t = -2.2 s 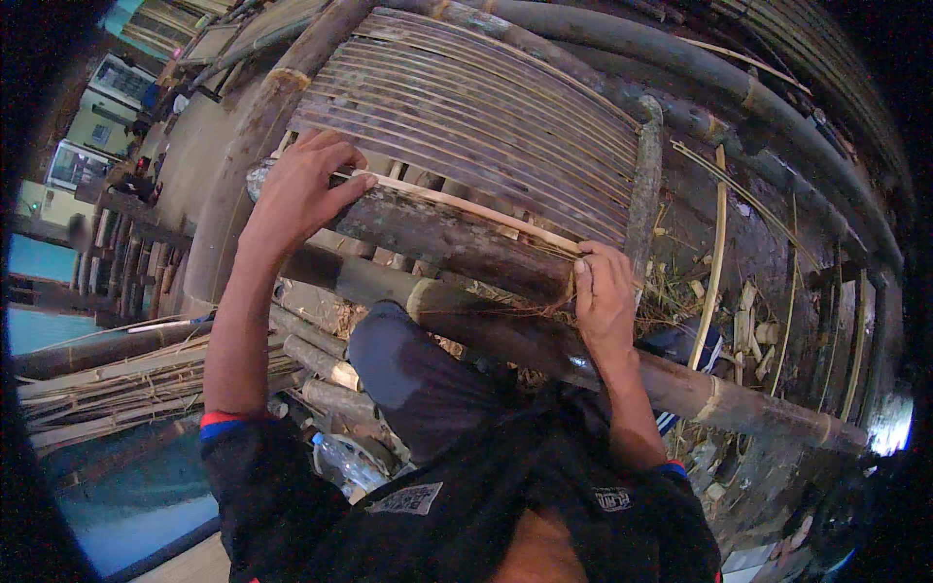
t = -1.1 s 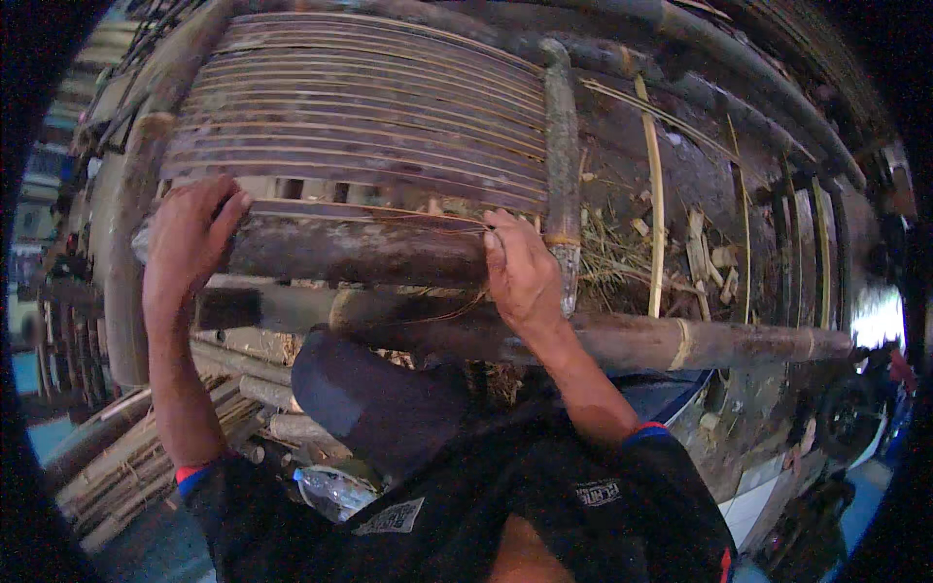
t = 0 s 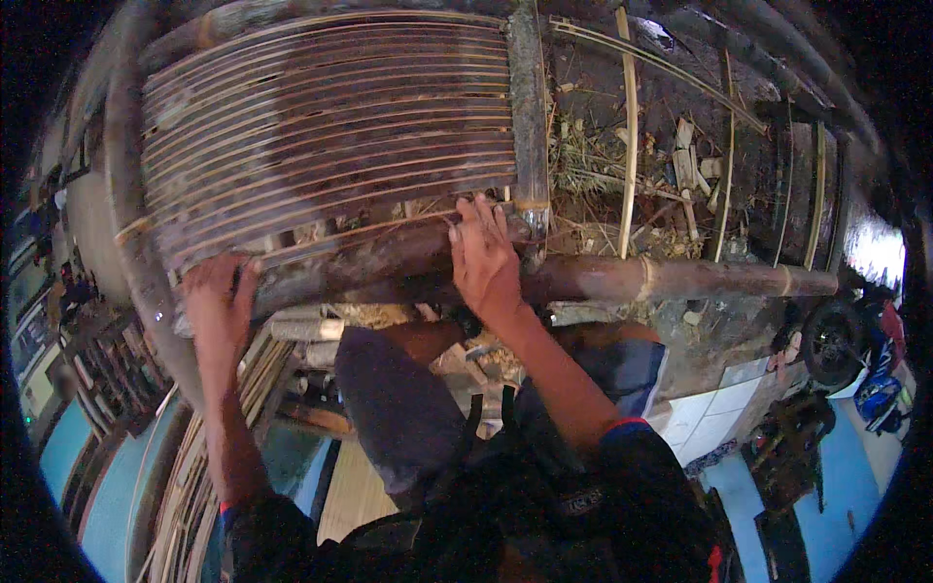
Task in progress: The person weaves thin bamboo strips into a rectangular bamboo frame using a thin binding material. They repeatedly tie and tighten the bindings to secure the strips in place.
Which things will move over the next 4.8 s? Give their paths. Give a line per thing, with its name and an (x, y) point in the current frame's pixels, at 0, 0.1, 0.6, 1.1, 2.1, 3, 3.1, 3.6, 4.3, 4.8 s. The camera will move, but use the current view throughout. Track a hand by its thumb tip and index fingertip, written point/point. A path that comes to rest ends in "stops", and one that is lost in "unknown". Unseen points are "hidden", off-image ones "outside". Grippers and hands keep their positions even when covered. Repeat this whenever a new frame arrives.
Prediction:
flat bamboo slat: (357, 236) (356, 238) (337, 241) (320, 247) (342, 239) (323, 224) (321, 221) stops
thin rattan binding strand: (394, 318) (382, 327) (320, 378) (366, 301) (654, 192) (288, 259) (289, 261) (291, 252) stops
left hand: (252, 264)/(242, 262) (259, 264)/(253, 258) (271, 259)/(267, 256) (288, 265)/(272, 249) (287, 252)/(278, 237) (271, 249)/(270, 252) (276, 246)/(273, 241) (278, 245)/(279, 235) (275, 257)/(277, 246) (271, 278)/(279, 266)
right hand: (460, 233)/(464, 205) (461, 232)/(465, 203) (375, 454)/(381, 456) (615, 368)/(619, 366) unknown

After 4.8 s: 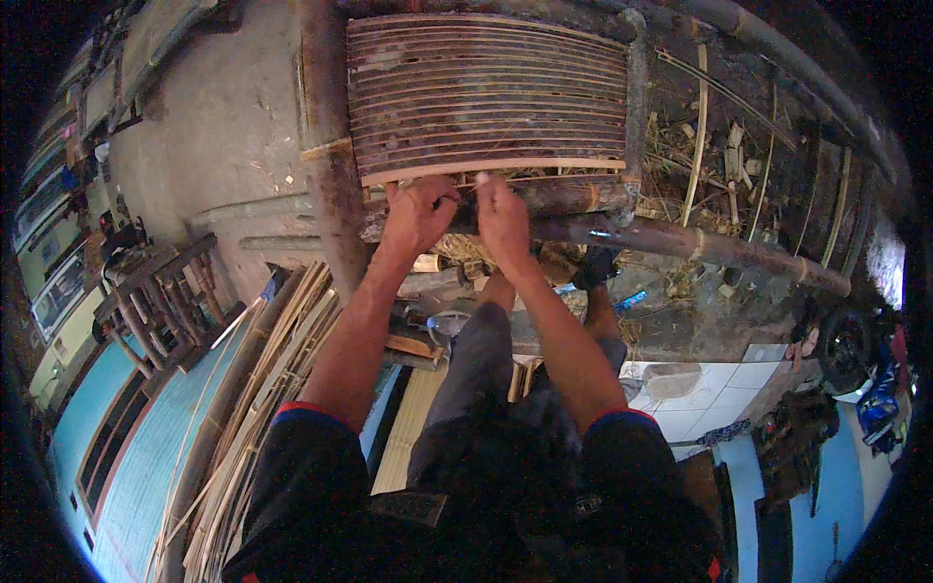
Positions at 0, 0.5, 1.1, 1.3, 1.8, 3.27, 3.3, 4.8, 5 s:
thin rattan binding strand: (466, 187) (567, 221) (533, 224) (480, 184) (468, 182) (467, 198) (467, 198) (576, 176) (564, 175)
left hand: (449, 204)/(454, 196) (446, 200)/(447, 181) (442, 191)/(441, 178) (447, 189)/(443, 187) (447, 196)/(448, 192) (525, 215)/(530, 198) (531, 212)/(535, 195) (549, 171)/(537, 174) (546, 167)/(534, 175)
right hand: (482, 183)/(491, 174) (765, 322)/(760, 303) (656, 311)/(678, 299) (495, 202)/(524, 184) (496, 156)/(488, 172) (620, 217)/(632, 194) (619, 216)/(630, 195) (591, 199)/(593, 189) (571, 181)/(575, 163)

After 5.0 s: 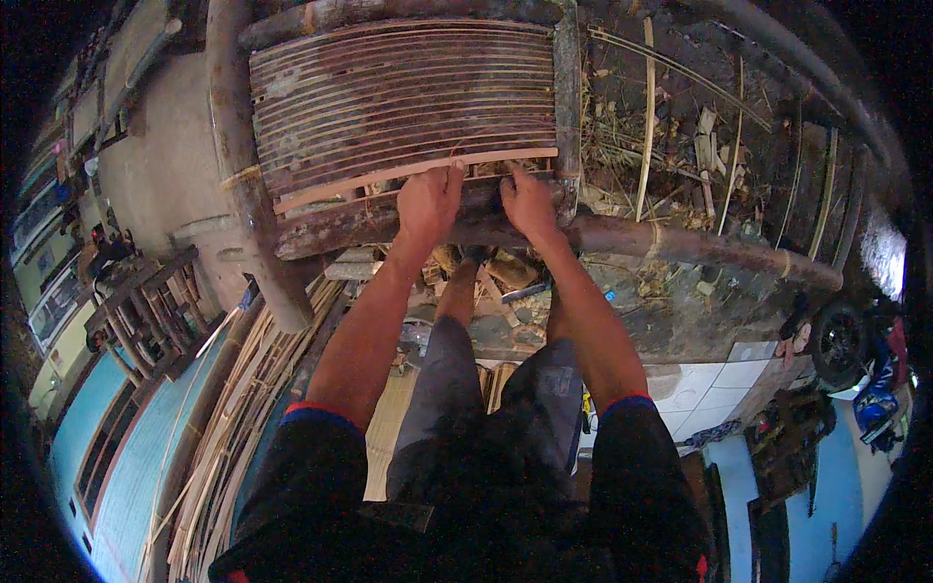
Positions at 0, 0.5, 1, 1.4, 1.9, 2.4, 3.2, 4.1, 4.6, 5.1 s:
flat bamboo slat: (415, 168) (414, 166) (421, 165) (420, 163) (421, 163) (420, 164) (419, 162) (419, 162) (424, 163) (436, 181)
thin rattan binding strand: (484, 176) (474, 178) (495, 167) (497, 177) (478, 179) (549, 203) (544, 211) (471, 183) (475, 181) hidden
left hand: (462, 170)/(454, 179) (476, 171)/(453, 176) (486, 175)/(467, 180) (479, 178)/(466, 178) (467, 196)/(469, 191) (469, 191)/(462, 184) (461, 187)/(449, 186) (454, 207)/(451, 172) (440, 207)/(445, 174) (415, 192)/(413, 175)
right hand: (500, 182)/(506, 163) (470, 166)/(469, 182) (512, 175)/(519, 168) (522, 182)/(526, 184) (485, 187)/(492, 179) (712, 264)/(713, 260) (634, 260)/(652, 251) (525, 170)/(520, 183) (500, 166)/(501, 162) (506, 185)/(510, 172)

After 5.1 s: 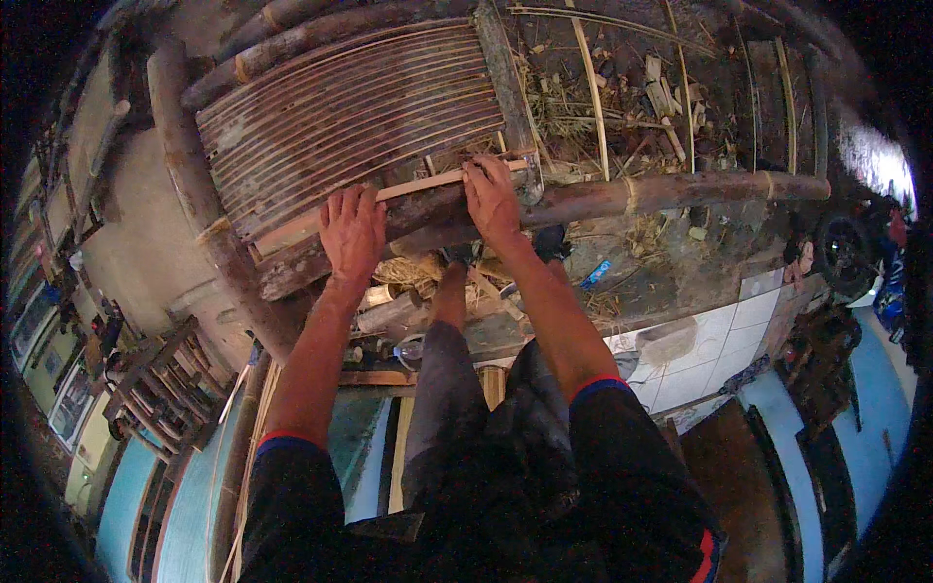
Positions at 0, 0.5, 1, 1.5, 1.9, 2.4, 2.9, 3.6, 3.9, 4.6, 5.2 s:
flat bamboo slat: (398, 191) (394, 188) (388, 195) (375, 203) (376, 203) stops
thin rattan binding strand: hidden hidden hidden (448, 184) (427, 209) (443, 170) (435, 173) (434, 166) (455, 151) (435, 179) (535, 163)
left hand: (379, 206)/(373, 190) (366, 204)/(365, 192) (405, 190)/(400, 182) (422, 187)/(414, 178) (419, 178)/(415, 182) (424, 175)/(428, 171) (422, 183)/(419, 164) (427, 164)/(417, 166) (430, 172)/(415, 179) (422, 182)/(423, 178) (423, 182)/(415, 167)
right hand: (467, 178)/(467, 165) (451, 169)/(455, 152) (457, 169)/(457, 154) (482, 189)/(478, 194) (439, 218)/(439, 213) (462, 164)/(457, 171) (445, 185)/(451, 172) (434, 163)/(437, 172) (486, 148)/(496, 149) (437, 183)/(446, 175) (679, 182)/(688, 182)

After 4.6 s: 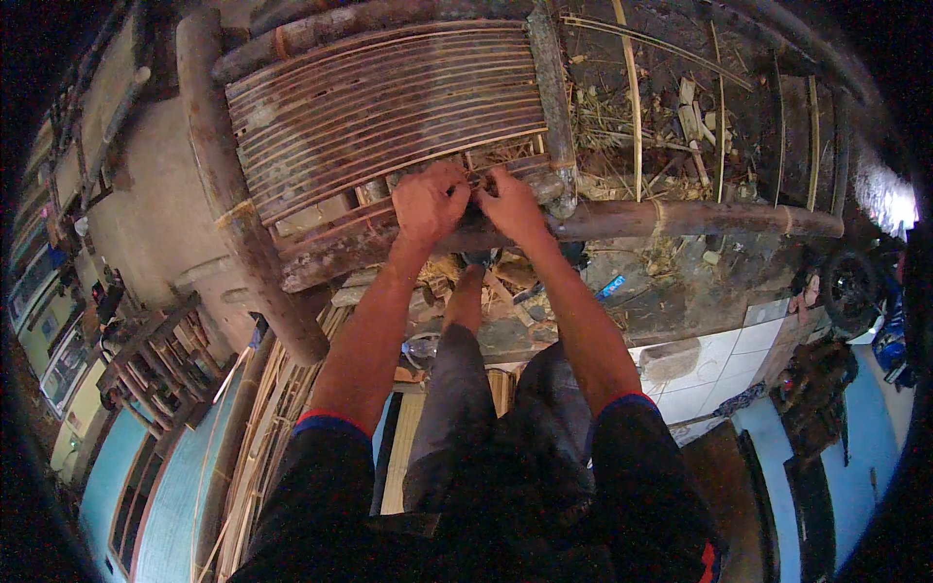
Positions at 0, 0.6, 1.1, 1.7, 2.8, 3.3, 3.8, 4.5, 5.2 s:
thin rattan binding strand: (475, 182) (578, 179) (580, 245) (475, 175) (509, 179) (368, 220) (385, 226) (520, 146) (364, 212)
left hand: (463, 184)/(464, 180) (463, 184)/(456, 167) (472, 183)/(456, 179) (463, 182)/(454, 182) (434, 203)/(435, 183) (347, 219)/(342, 218) (361, 223)/(353, 207) (373, 207)/(354, 206) (329, 193)/(346, 207)
right hand: (477, 186)/(485, 179) (713, 216)/(718, 215) (732, 328)/(747, 328) (486, 172)/(494, 170) (571, 181)/(580, 179) (385, 231)/(397, 211) (400, 228)/(403, 233) (661, 128)/(664, 117) (376, 213)/(382, 198)

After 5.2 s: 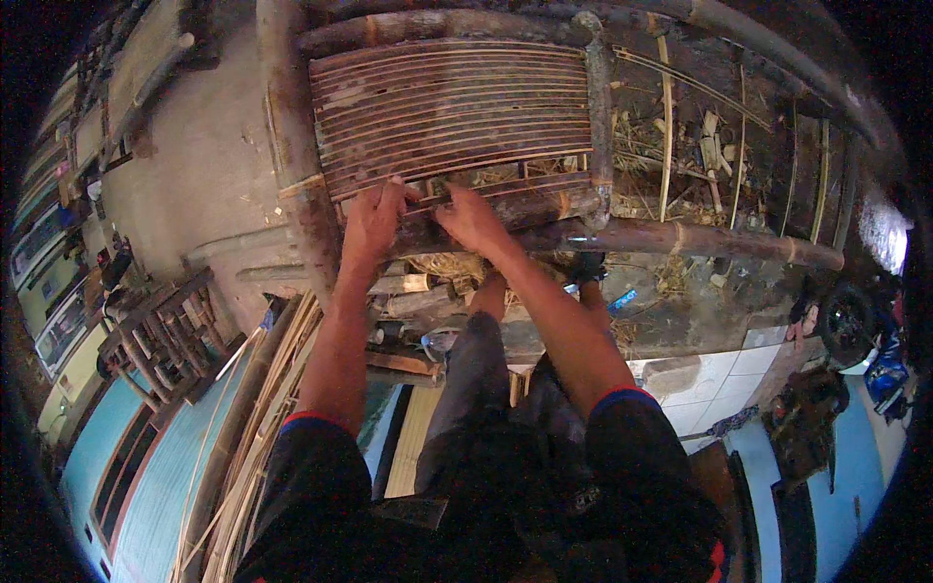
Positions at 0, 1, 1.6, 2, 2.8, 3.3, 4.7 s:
thin rattan binding strand: (423, 204) (435, 190) (435, 195) (433, 202) (564, 246) (439, 207) (403, 212)
left hand: (398, 182)/(408, 197) (427, 188)/(416, 199) (429, 202)/(427, 199) (420, 222)/(422, 214) (427, 205)/(421, 190) (420, 206)/(415, 205) (422, 223)/(418, 214)
right hand: (432, 206)/(436, 194) (447, 198)/(455, 195) (440, 204)/(442, 201) (487, 170)/(478, 159) (738, 368)/(745, 374) (446, 212)/(472, 197) (408, 211)/(408, 218)

